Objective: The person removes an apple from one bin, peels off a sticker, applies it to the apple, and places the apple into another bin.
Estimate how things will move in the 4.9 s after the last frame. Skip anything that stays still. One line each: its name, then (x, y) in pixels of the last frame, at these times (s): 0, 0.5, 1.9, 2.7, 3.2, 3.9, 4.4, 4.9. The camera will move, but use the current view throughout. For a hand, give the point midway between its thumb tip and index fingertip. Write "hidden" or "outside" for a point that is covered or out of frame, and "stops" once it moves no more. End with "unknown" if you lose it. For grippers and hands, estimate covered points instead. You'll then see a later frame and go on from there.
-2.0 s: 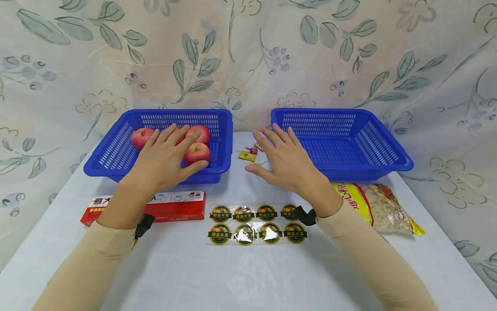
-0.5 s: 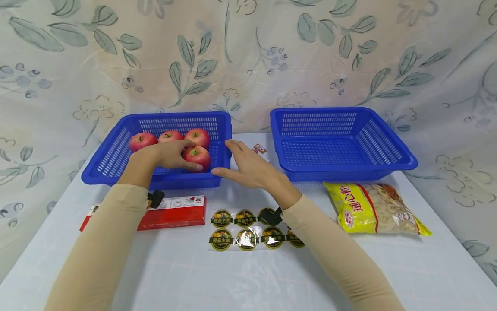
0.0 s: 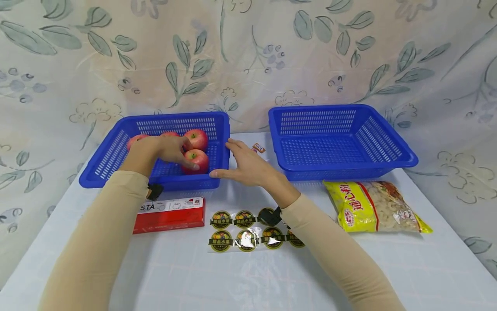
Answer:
red apple: (196, 162) (197, 165) (206, 160) (246, 179) (251, 187) stops
left hand: (195, 158) (197, 162) (207, 158) (247, 181) (247, 187) (232, 203) (221, 226) (222, 218)
right hand: (220, 157) (221, 157) (226, 161) (257, 179) (262, 186) (270, 187) (271, 195) (266, 195)

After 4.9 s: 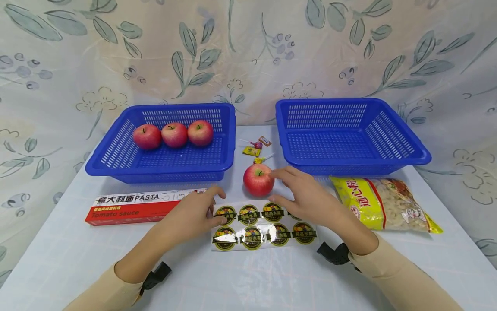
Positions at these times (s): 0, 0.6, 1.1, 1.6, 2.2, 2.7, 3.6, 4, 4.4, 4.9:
round black and gold sticker: (225, 215) (227, 217) (226, 219) (228, 221) (246, 204) (258, 197) (259, 190) stops
left hand: (226, 212) (221, 214) (221, 216) (221, 222) (235, 212) (249, 200) (250, 192) (250, 188) (250, 187) (251, 182)
right hand: (271, 189) (239, 209) (233, 213) (235, 214) (254, 201) (264, 192) (271, 190) (271, 186) (269, 183) (270, 182)

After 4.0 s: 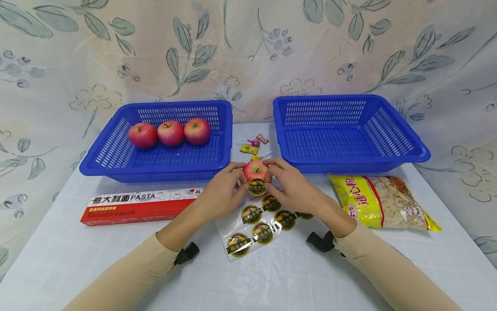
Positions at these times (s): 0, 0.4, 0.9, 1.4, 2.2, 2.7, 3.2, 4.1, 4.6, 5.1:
red apple: (256, 175) (255, 174) (255, 174) (257, 176) (256, 181) (275, 187) (311, 152) (304, 107) (298, 124) (298, 126)
round black and gold sticker: (257, 187) (257, 188) (258, 187) (257, 185) (257, 190) (274, 198) (315, 160) (304, 113) (299, 128) (300, 130)
left hand: (247, 187) (247, 186) (248, 181) (253, 178) (252, 183) (264, 183) (277, 159) (291, 146) stops
right hand: (268, 185) (266, 182) (267, 180) (263, 179) (260, 181) (278, 187) (314, 152) (306, 106) (300, 122) (302, 123)

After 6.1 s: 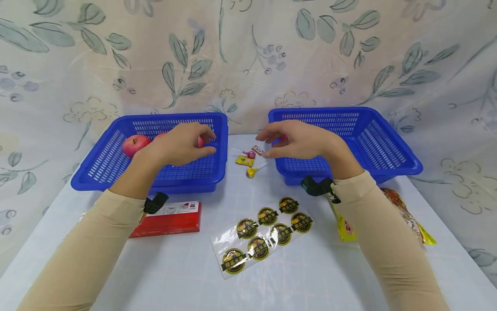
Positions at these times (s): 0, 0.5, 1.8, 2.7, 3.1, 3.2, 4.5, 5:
red apple: (196, 141) (196, 141) (193, 130) (203, 143) (229, 166) (235, 170) (253, 190) (252, 190)
left hand: (215, 145) (198, 129) (197, 126) (205, 143) (230, 168) (236, 172) (253, 190) (241, 212)
right hand: (262, 149) (228, 169) (225, 169) (244, 163) (247, 165) (248, 168) (261, 185) (275, 195)

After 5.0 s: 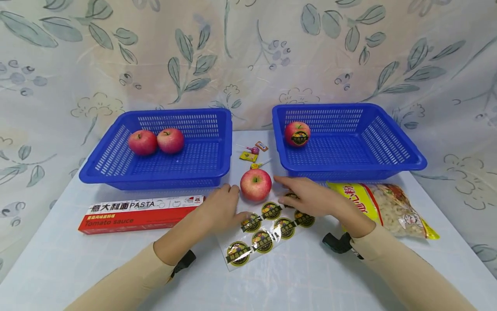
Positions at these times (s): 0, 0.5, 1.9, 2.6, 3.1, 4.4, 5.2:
clear sticker sheet: (263, 229) (265, 233) (265, 241) stops
round black and gold sticker: (251, 223) (249, 226) (251, 232) (256, 211) (258, 201) (258, 197) (257, 193)
left hand: (244, 206) (237, 228) (235, 233) (247, 214) (250, 205) (251, 194) (249, 200)
right hand: (278, 189) (291, 211) (257, 224) (263, 208) (268, 197) (266, 188) (261, 184)

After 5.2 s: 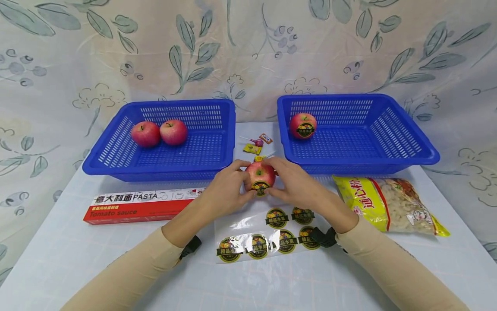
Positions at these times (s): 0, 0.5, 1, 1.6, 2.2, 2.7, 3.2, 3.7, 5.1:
red apple: (260, 176) (260, 177) (261, 180) (302, 187) (330, 128) (334, 108) (332, 120) (330, 128) (330, 129)
round black and gold sticker: (260, 187) (260, 187) (261, 192) (305, 198) (335, 136) (336, 114) (333, 124) (332, 134) (333, 135)
left hand: (252, 194) (252, 192) (251, 195) (270, 178) (294, 167) (297, 168) (301, 163) (300, 164) (201, 120)
right hand: (265, 178) (264, 176) (264, 181) (306, 185) (338, 125) (340, 105) (338, 117) (335, 126) (261, 153)

